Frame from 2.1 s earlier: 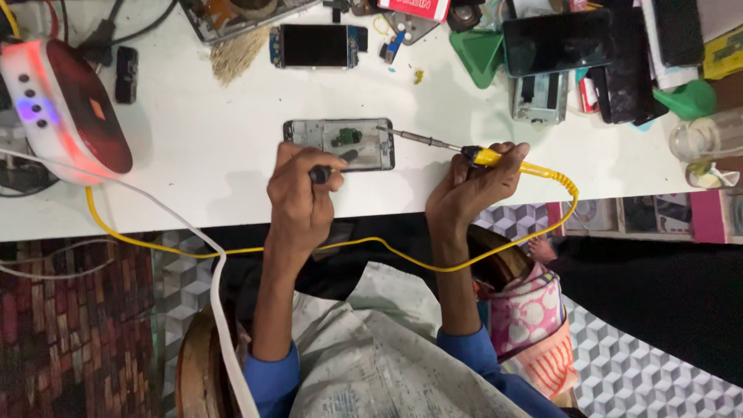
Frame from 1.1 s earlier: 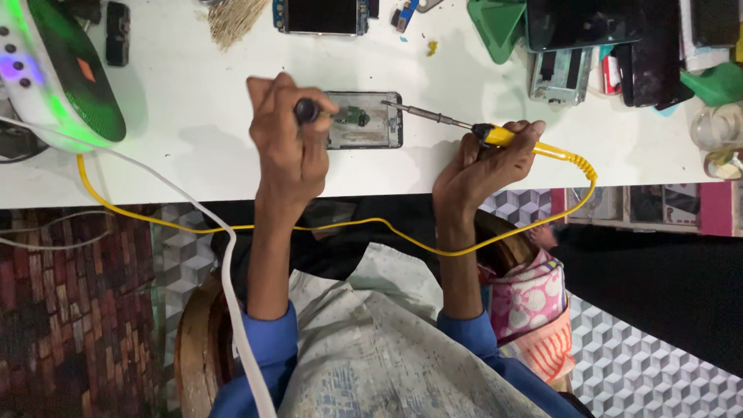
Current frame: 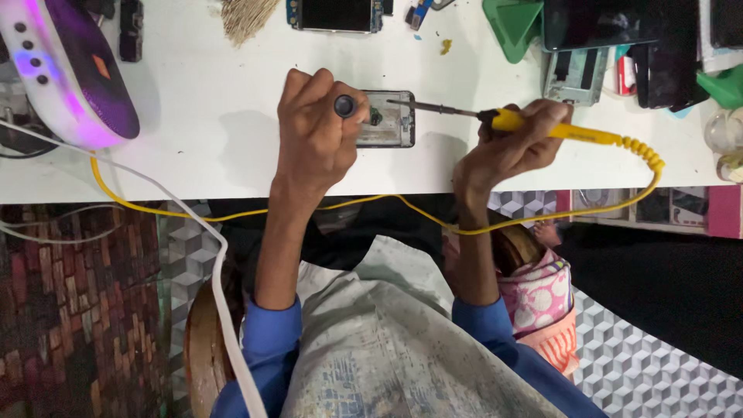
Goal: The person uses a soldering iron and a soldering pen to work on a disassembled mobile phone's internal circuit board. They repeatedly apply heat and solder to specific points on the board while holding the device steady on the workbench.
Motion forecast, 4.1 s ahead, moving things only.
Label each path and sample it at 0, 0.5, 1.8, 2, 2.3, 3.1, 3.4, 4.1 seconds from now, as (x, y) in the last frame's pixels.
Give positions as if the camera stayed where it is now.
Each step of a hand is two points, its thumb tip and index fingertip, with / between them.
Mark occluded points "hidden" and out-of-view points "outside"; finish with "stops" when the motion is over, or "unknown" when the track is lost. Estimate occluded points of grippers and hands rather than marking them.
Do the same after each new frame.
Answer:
yellow soldering iron: (509, 121) (489, 134) (467, 48) (455, 40) (464, 47) (445, 46) (447, 56) (508, 141)
left hand: (361, 100)/(351, 88) (364, 93)/(344, 85) (368, 103)/(354, 119) (364, 103)/(354, 118) (362, 102)/(353, 116) (364, 99)/(358, 113) (353, 98)/(347, 110) (352, 92)/(350, 77)
right hand: (558, 117)/(525, 119) (529, 132)/(508, 133) (443, 26)/(439, 43) (422, 33)/(426, 46) (432, 33)/(433, 52) (417, 35)/(416, 42) (424, 43)/(422, 55) (545, 147)/(515, 132)

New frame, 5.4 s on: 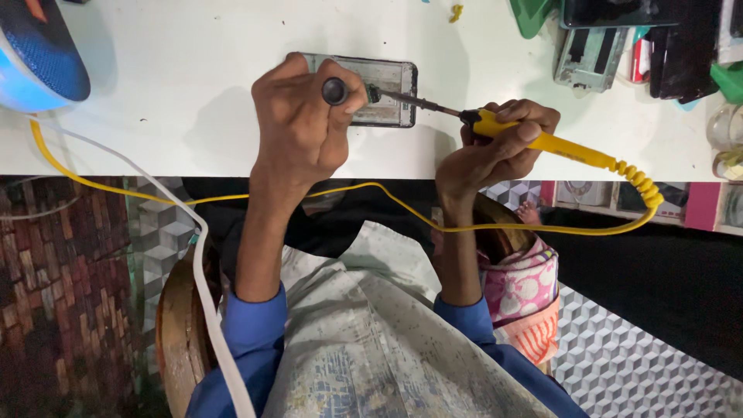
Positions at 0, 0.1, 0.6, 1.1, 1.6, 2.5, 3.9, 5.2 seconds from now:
yellow soldering iron: (492, 124) (491, 125) (484, 126) (483, 120) (481, 95) (503, 84) (514, 73) (513, 90)
black and green screwdriver: (336, 92) (331, 92) (332, 89) (337, 86) (347, 79) (339, 101) (331, 72) (331, 72)
white LED speaker: (32, 46) (32, 46) (32, 46) (32, 46) (32, 46) (32, 46) outside outside
left hand: (349, 85)/(339, 107) (348, 86)/(341, 107) (349, 82)/(342, 104) (347, 76)/(347, 76) (357, 78)/(350, 74) (333, 98)/(363, 67) (42, 2)/outside (80, 46)/outside
right hand: (537, 134)/(507, 116) (536, 132)/(505, 115) (525, 133)/(495, 122) (527, 107)/(493, 112) (480, 64)/(462, 78) (497, 46)/(470, 68) (506, 32)/(480, 61) (502, 52)/(479, 73)

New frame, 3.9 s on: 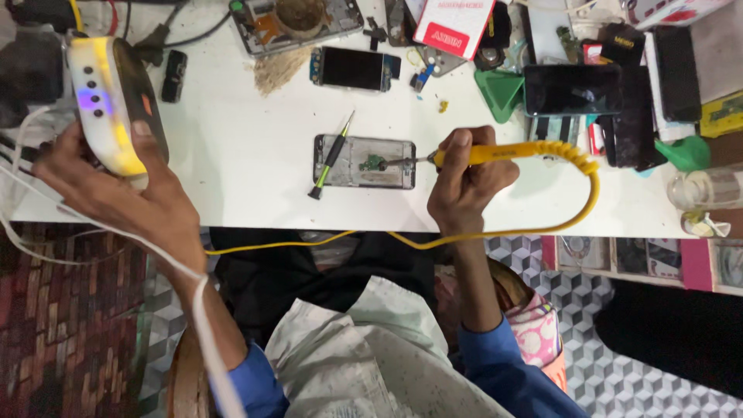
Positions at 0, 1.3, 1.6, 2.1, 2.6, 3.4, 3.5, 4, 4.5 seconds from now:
yellow soldering iron: (471, 154) (472, 166) (466, 178) (499, 174) (498, 169) (502, 181) (499, 183) (495, 189) (491, 188)
black and green screwdriver: (333, 153) (333, 153) (333, 153) (333, 153) (331, 163) (323, 151) (322, 153) (318, 153) (325, 168)
left hand: (137, 119)/(85, 128) (152, 145)/(94, 135) (155, 168)/(53, 175) (309, 194)/(236, 167) (318, 197)/(306, 182) (340, 156)/(333, 149) (337, 154)/(330, 150) (331, 154)/(326, 149) (334, 166)/(334, 159)
right hand: (460, 128)/(447, 147) (459, 141)/(446, 155) (455, 152)/(446, 163) (526, 187)/(507, 168) (500, 170)/(497, 160) (527, 182)/(504, 179) (527, 181)/(503, 182) (521, 186)/(498, 185) (517, 188)/(497, 187)

